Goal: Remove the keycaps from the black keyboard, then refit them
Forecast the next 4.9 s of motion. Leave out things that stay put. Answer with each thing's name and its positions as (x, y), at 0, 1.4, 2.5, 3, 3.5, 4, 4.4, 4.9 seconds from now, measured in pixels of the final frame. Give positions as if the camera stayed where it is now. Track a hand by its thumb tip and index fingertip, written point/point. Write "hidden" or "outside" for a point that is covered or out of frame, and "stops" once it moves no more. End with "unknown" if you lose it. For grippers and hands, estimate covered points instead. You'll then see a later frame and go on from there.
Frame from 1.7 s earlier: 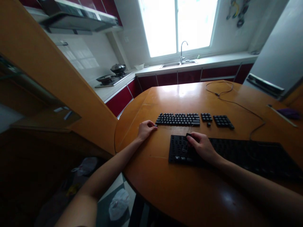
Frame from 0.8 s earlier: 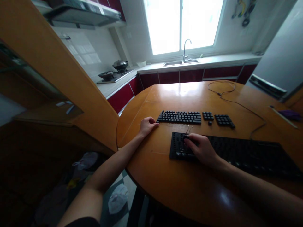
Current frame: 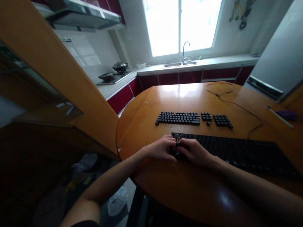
wire keycap puller with black handle: (177, 144) (187, 134) (188, 133) (188, 133) (194, 131) (190, 137) (184, 148) (182, 142)
small black keycap: hidden (182, 138) (160, 123) stops
left hand: (177, 162)/(176, 152) (182, 147)/(182, 145) (161, 125)/(161, 123) (160, 124)/(159, 117) (158, 124)/(154, 116) (158, 122)/(154, 116) (178, 159)/(178, 150) (185, 162)/(181, 153)
right hand: (179, 149)/(178, 151) (184, 137)/(184, 139) (185, 135)/(186, 137) (185, 136)/(186, 138) (191, 134)/(192, 137) (188, 141)/(189, 143) (186, 153)/(183, 156) (183, 146)/(184, 150)

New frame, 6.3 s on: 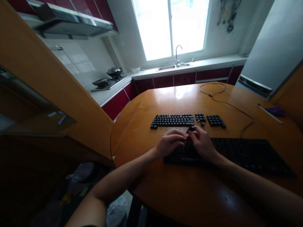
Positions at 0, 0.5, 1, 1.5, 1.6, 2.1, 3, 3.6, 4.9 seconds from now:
wire keycap puller with black handle: (190, 129) (192, 128) (192, 129) (191, 129) (191, 129) (201, 120) (203, 126) stops
small black keycap: (186, 137) (161, 127) stops
black spacebar keycap: (191, 160) (191, 160) (191, 160) (191, 160) (191, 160) (191, 160) hidden hidden (160, 114)
left hand: (185, 144)/(186, 140) (162, 129)/(163, 126) (160, 129)/(160, 126) (160, 129)/(159, 126) (160, 129)/(159, 126) (168, 130)/(169, 127) (203, 165)/(201, 160) (206, 173)/(201, 162) (161, 115)/(163, 115)
right hand: (187, 131)/(188, 133) (188, 130)/(190, 133) (188, 131)/(190, 133) (188, 131)/(189, 134) (188, 131)/(189, 133) (197, 121)/(199, 126) (199, 127)/(201, 131) stops

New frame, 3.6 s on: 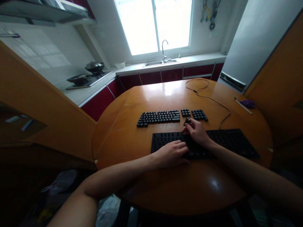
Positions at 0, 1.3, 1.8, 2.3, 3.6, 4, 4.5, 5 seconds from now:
black spacebar keycap: hidden (145, 113) (159, 126) (158, 125) (160, 132) (159, 132) (159, 126) (158, 125)
left hand: (190, 165)/(185, 155) (146, 113)/(149, 113) (159, 127)/(161, 122) (154, 126)/(155, 118) (156, 132)/(158, 132) (155, 132)/(155, 132) (154, 129)/(155, 128) (154, 125)/(155, 125)

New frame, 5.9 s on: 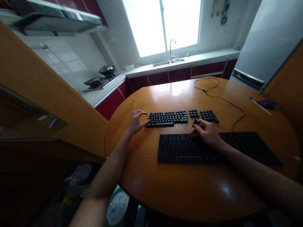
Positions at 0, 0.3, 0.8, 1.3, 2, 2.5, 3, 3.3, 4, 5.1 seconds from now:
wire keycap puller with black handle: (196, 123) (196, 123) (203, 118) (212, 144) (213, 139) (203, 123) (203, 121) (207, 118) (207, 119) (218, 141)
small black keycap: hidden hidden hidden hidden hidden (199, 132) (196, 130) (182, 122) (175, 123) (176, 124)
left hand: (150, 120)/(148, 115) (153, 126)/(152, 117) (153, 126)/(152, 115) (187, 144)/(190, 141) (209, 160)/(207, 156) (198, 136)/(198, 127) (196, 137)/(199, 135) (188, 126)/(185, 121) (180, 127)/(178, 122) (199, 143)/(200, 140)
right hand: (193, 125)/(195, 128) (193, 125)/(195, 128) (199, 119)/(200, 124) (211, 150)/(210, 153) (210, 144)/(210, 148) (203, 127)/(200, 130) (199, 124)/(200, 126) (203, 120)/(204, 124) (203, 120)/(205, 124) (218, 147)/(216, 149)

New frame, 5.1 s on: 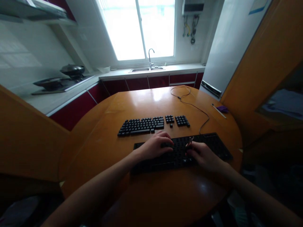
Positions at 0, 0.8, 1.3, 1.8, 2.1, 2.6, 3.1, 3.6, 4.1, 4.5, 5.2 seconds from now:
wire keycap puller with black handle: (188, 146) (187, 147) (188, 130) (180, 122) (180, 122) (182, 126) (180, 126) (183, 122) (181, 124) stops
small black keycap: hidden hidden (182, 140) (175, 133) (174, 134) (173, 132) (172, 130) (174, 132) (161, 128) (158, 130) (155, 130)
left hand: (172, 150)/(174, 146) (187, 166)/(184, 160) (183, 146)/(181, 137) (175, 135)/(177, 133) (175, 135)/(176, 136) (172, 131)/(174, 132) (172, 132)/(170, 131) (174, 134)/(177, 131) (162, 129)/(162, 127) (159, 132)/(160, 129) (157, 133)/(157, 130)
right hand: (188, 151)/(186, 154) (187, 152)/(186, 155) (187, 134)/(186, 136) (177, 126)/(178, 128) (177, 126)/(178, 128) (176, 126)/(178, 127) (175, 127)/(179, 127) (179, 124)/(181, 125) (177, 125)/(179, 127) stops

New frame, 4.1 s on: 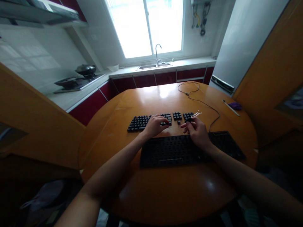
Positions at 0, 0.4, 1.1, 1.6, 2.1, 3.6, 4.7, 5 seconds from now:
wire keycap puller with black handle: (189, 120) (189, 120) (189, 121) (189, 121) (196, 118) (212, 135) stops
small black keycap: (169, 124) (165, 126) stops
left hand: (170, 126)/(169, 124) (166, 128)/(167, 125) (165, 128)/(165, 126) (164, 129)/(164, 126) (163, 128)/(163, 123) (203, 163)/(198, 151) (204, 163)/(198, 156) (204, 161)/(199, 157)
right hand: (185, 121)/(187, 123) (185, 122)/(187, 124) (185, 123)/(187, 124) (185, 123)/(187, 125) (191, 119)/(192, 122) (207, 139)/(207, 140) (208, 137)/(208, 139) (208, 136)/(208, 139)

